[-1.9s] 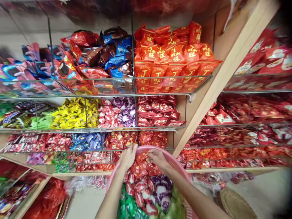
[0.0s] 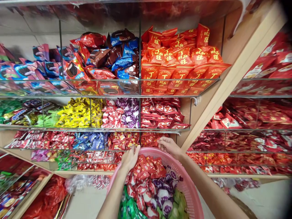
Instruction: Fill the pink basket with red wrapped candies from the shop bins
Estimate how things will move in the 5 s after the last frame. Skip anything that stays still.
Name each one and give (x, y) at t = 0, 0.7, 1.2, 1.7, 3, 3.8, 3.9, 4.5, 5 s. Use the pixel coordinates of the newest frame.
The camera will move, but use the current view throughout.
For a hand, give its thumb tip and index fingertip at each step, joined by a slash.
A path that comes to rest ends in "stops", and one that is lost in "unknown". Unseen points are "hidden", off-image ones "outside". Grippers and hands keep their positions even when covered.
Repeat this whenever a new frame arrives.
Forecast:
red wrapped candy: (156, 144) (155, 158) hidden hidden hidden hidden hidden hidden hidden
red wrapped candy: hidden hidden hidden (153, 141) (141, 159) hidden hidden hidden hidden
red wrapped candy: hidden hidden hidden hidden hidden hidden hidden (149, 141) (153, 155)
right hand: (157, 140)/(159, 145) (156, 156)/(160, 158) (155, 136)/(157, 139) (152, 133)/(151, 134) (141, 154)/(142, 156) (145, 144)/(148, 151) (150, 137)/(152, 143) (148, 133)/(147, 134) (158, 150)/(162, 153)

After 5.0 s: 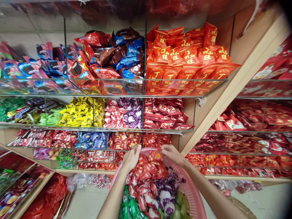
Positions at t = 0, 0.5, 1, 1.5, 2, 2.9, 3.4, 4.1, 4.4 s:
red wrapped candy: hidden hidden hidden hidden (160, 141) (166, 160) (165, 162) (160, 166) hidden
right hand: (160, 151)/(164, 153) (157, 154)/(159, 155) (157, 143)/(162, 148) (156, 134)/(155, 135) (160, 136)/(162, 139) (170, 156)/(172, 160) (168, 157)/(168, 159) (157, 167)/(152, 157) (158, 165)/(153, 156)

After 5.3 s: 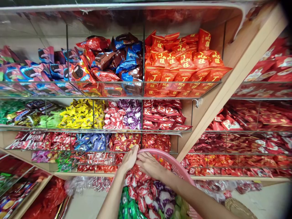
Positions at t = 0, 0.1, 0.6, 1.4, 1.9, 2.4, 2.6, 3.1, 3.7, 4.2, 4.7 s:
red wrapped candy: hidden hidden hidden (155, 143) (155, 171) (153, 172) (154, 172) (155, 173) hidden hidden hidden
red wrapped candy: hidden hidden hidden hidden hidden hidden hidden hidden hidden (152, 141) (155, 155)
right hand: (140, 168)/(135, 164) (140, 167)/(137, 163) (154, 138)/(154, 142) (157, 139)/(158, 142) (159, 179)/(162, 180) (155, 177)/(162, 179) (158, 178)/(165, 179) (161, 177)/(164, 183) (152, 136)/(153, 140) (152, 135)/(151, 137) (160, 155)/(163, 157)

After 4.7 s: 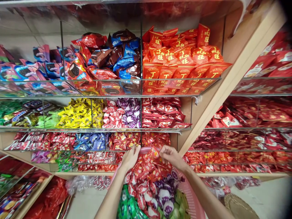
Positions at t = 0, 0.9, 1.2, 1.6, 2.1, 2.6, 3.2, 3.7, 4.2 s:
red wrapped candy: (154, 153) (152, 160) (153, 161) (151, 167) (149, 168) hidden hidden hidden hidden
red wrapped candy: hidden hidden hidden hidden hidden hidden (150, 142) (158, 149) (157, 165)
right hand: (159, 153)/(162, 155) (157, 167)/(161, 168) (157, 163)/(160, 165) (153, 171)/(157, 170) (152, 178)/(154, 179) (152, 140)/(155, 143) (150, 138)/(150, 140) (164, 149)/(166, 151) (161, 166)/(163, 167)

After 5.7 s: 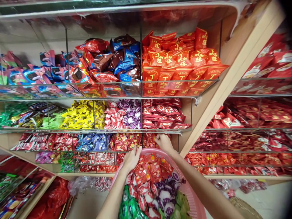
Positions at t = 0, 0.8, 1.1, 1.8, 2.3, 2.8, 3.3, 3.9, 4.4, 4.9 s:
red wrapped candy: (154, 140) (146, 166) (145, 168) (144, 166) (144, 167) (144, 167) (144, 167) hidden hidden hidden
red wrapped candy: hidden hidden hidden hidden hidden (162, 146) (162, 145) (151, 156) stops
right hand: (156, 139)/(156, 142) (148, 166)/(151, 166) (146, 169)/(148, 165) (148, 162)/(150, 161) (165, 145)/(167, 147) (162, 144)/(164, 148) (166, 143)/(169, 148) (153, 150)/(160, 155) (162, 135)/(163, 139) (159, 135)/(163, 133)

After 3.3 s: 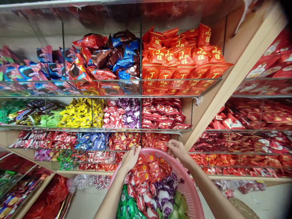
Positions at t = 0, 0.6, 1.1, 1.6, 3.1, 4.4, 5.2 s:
red wrapped candy: (161, 145) (150, 156) (149, 157) (149, 157) hidden hidden hidden
red wrapped candy: hidden hidden hidden (158, 140) (160, 159) hidden hidden
red wrapped candy: hidden hidden hidden hidden hidden (158, 140) (155, 171)
right hand: (165, 143)/(168, 148) (151, 149)/(159, 156) (161, 135)/(162, 139) (158, 135)/(162, 133) (162, 163)/(165, 157) (159, 139)/(156, 132) (160, 180)/(152, 167)

